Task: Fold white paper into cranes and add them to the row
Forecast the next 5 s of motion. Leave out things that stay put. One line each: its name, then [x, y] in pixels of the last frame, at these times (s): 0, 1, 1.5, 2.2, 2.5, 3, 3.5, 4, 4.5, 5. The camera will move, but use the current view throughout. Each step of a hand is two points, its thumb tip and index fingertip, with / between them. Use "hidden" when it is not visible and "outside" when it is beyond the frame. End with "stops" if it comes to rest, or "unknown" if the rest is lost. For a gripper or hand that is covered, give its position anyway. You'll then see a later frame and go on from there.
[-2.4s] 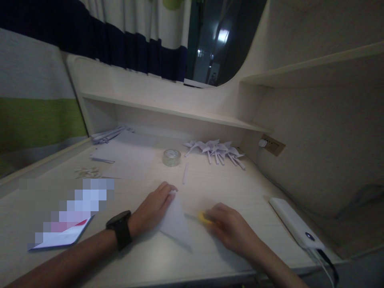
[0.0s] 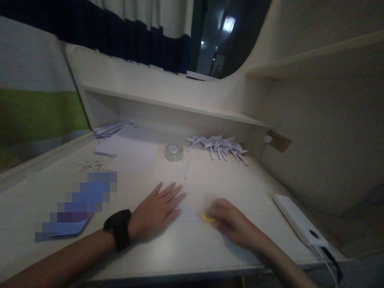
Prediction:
yellow utility knife: [209, 218] [211, 218] [223, 214] [228, 204] [229, 202] [244, 196] stops
folded white paper sheet: [185, 210] [186, 211] [171, 205] [175, 204] [172, 212] [179, 185] [176, 187] [178, 177] [178, 183] [180, 182]
left hand: [180, 212]/[188, 196] [179, 210]/[187, 196] [151, 185]/[147, 170] [170, 216]/[167, 187] [166, 205]/[168, 182] [178, 178]/[175, 174] [177, 180]/[175, 178] [179, 174]/[183, 174] [172, 173]/[173, 172] [169, 175]/[174, 169]
right hand: [214, 223]/[205, 218] [210, 222]/[204, 221] [223, 218]/[214, 212] [229, 206]/[221, 203] [230, 206]/[223, 201] [207, 173]/[203, 170] [189, 176]/[184, 163] [188, 181]/[182, 184] [199, 179]/[200, 179] [202, 184]/[198, 177]

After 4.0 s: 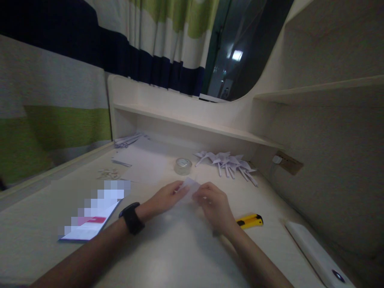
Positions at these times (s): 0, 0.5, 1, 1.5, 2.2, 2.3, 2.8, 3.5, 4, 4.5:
yellow utility knife: [242, 222] [242, 222] [242, 222] [242, 222] [242, 222] [242, 222] [242, 222] [244, 225] [245, 227] [256, 245]
folded white paper sheet: [188, 192] [187, 198] [190, 197] [192, 206] [193, 218] [193, 217] [194, 221] [194, 220] [188, 225] [189, 227]
left hand: [190, 189]/[193, 189] [183, 187]/[183, 186] [180, 189]/[184, 184] [181, 189]/[181, 192] [182, 198]/[182, 198] [181, 197]/[179, 201] [196, 210]/[195, 188] [196, 227]/[201, 211] [200, 215]/[202, 218] [200, 212]/[198, 223]
right hand: [198, 197]/[192, 199] [209, 196]/[209, 196] [211, 201]/[207, 194] [217, 208]/[212, 198] [206, 213]/[210, 218] [207, 210]/[211, 218] [205, 208]/[208, 218] [244, 230]/[237, 213] [249, 232]/[245, 228] [258, 258]/[243, 242]

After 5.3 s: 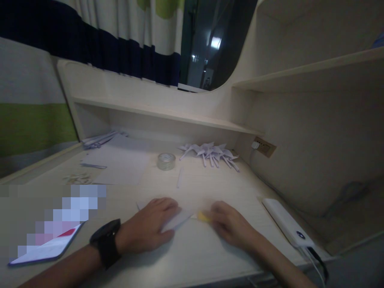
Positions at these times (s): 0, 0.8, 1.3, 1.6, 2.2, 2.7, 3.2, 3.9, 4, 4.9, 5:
yellow utility knife: [205, 217] [204, 214] [204, 213] [204, 213] [204, 213] [204, 213] [210, 208] [223, 192] [223, 191] [218, 214] [218, 214]
folded white paper sheet: [178, 218] [179, 217] [178, 218] [178, 218] [177, 217] [177, 218] [177, 218] [169, 224] [168, 224] [168, 233] [168, 231]
left hand: [176, 232]/[185, 214] [173, 227]/[181, 205] [173, 228]/[182, 207] unknown
right hand: [216, 222]/[203, 217] [215, 221]/[204, 216] [215, 217]/[203, 213] [216, 218]/[202, 213] [215, 217]/[203, 213] [214, 219]/[203, 212] [220, 217]/[209, 208] [231, 204]/[223, 188] [230, 202]/[223, 188] [220, 224]/[215, 212] [220, 225]/[214, 214]

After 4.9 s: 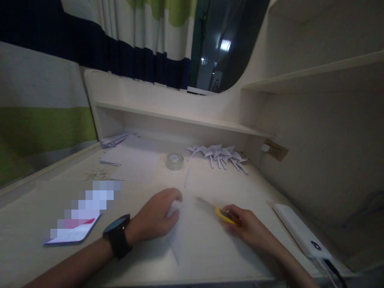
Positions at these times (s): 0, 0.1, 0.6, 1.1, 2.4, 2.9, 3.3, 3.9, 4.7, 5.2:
yellow utility knife: [226, 215] [225, 216] [228, 213] [230, 212] [216, 219] [215, 220] [214, 220] [209, 220] [207, 216] [227, 211]
folded white paper sheet: [176, 230] [176, 228] [176, 231] [174, 230] [177, 213] [178, 214] [187, 216] [188, 217] [186, 218] [186, 215]
left hand: [177, 210]/[183, 203] [176, 208]/[188, 194] [175, 211]/[192, 210] [178, 207]/[187, 211] [177, 187]/[178, 192] [176, 189]/[177, 192] [183, 213]/[193, 204] [183, 216]/[193, 205] [182, 214]/[192, 204] [182, 225]/[188, 196]
right hand: [228, 226]/[222, 214] [227, 227]/[221, 215] [230, 221]/[225, 209] [231, 220]/[225, 208] [220, 224]/[212, 216] [219, 226]/[212, 218] [217, 226]/[212, 219] [218, 223]/[210, 221] [210, 222]/[205, 216] [229, 214]/[223, 209]

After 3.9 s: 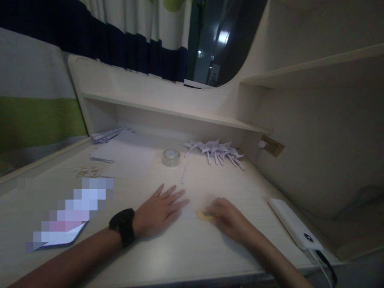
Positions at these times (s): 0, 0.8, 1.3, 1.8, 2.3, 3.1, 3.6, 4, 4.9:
yellow utility knife: [206, 216] [204, 213] [224, 207] [231, 199] [234, 197] stops
folded white paper sheet: [184, 214] [183, 215] [183, 211] [175, 211] [178, 206] [172, 206] [176, 201] [173, 201] [173, 199]
left hand: [180, 213]/[189, 202] [179, 211]/[189, 201] [179, 222]/[184, 192] [169, 224]/[175, 191] [173, 216]/[177, 196] [140, 170]/[140, 169] [175, 181]/[171, 186] [171, 178]/[166, 187] [170, 182]/[166, 191]
right hand: [214, 219]/[207, 217] [207, 218]/[202, 212] [225, 210]/[219, 205] [230, 202]/[225, 195] [180, 188]/[179, 188] [180, 195]/[182, 193] [183, 190]/[181, 189] [181, 190]/[181, 188] [184, 185]/[185, 183]

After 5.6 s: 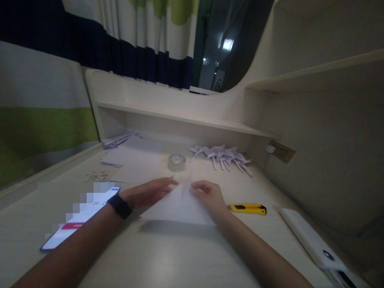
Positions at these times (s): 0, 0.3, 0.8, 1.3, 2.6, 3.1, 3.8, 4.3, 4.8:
yellow utility knife: [243, 208] [243, 208] [243, 208] [243, 208] [243, 208] [233, 204] [234, 211] [233, 210] [230, 209]
folded white paper sheet: [179, 208] [176, 211] [177, 208] [178, 207] [187, 215] stops
left hand: [177, 182]/[182, 191] [179, 199]/[178, 202] [180, 196]/[182, 190] [185, 194]/[177, 198] [180, 224]/[185, 225] [186, 229]/[196, 217] [183, 226]/[194, 212] stops
right hand: [189, 191]/[190, 188] [186, 196]/[186, 189] [185, 200]/[185, 190] [185, 196]/[185, 194] [217, 207]/[216, 205] [236, 208]/[233, 208] [219, 226]/[204, 216] stops

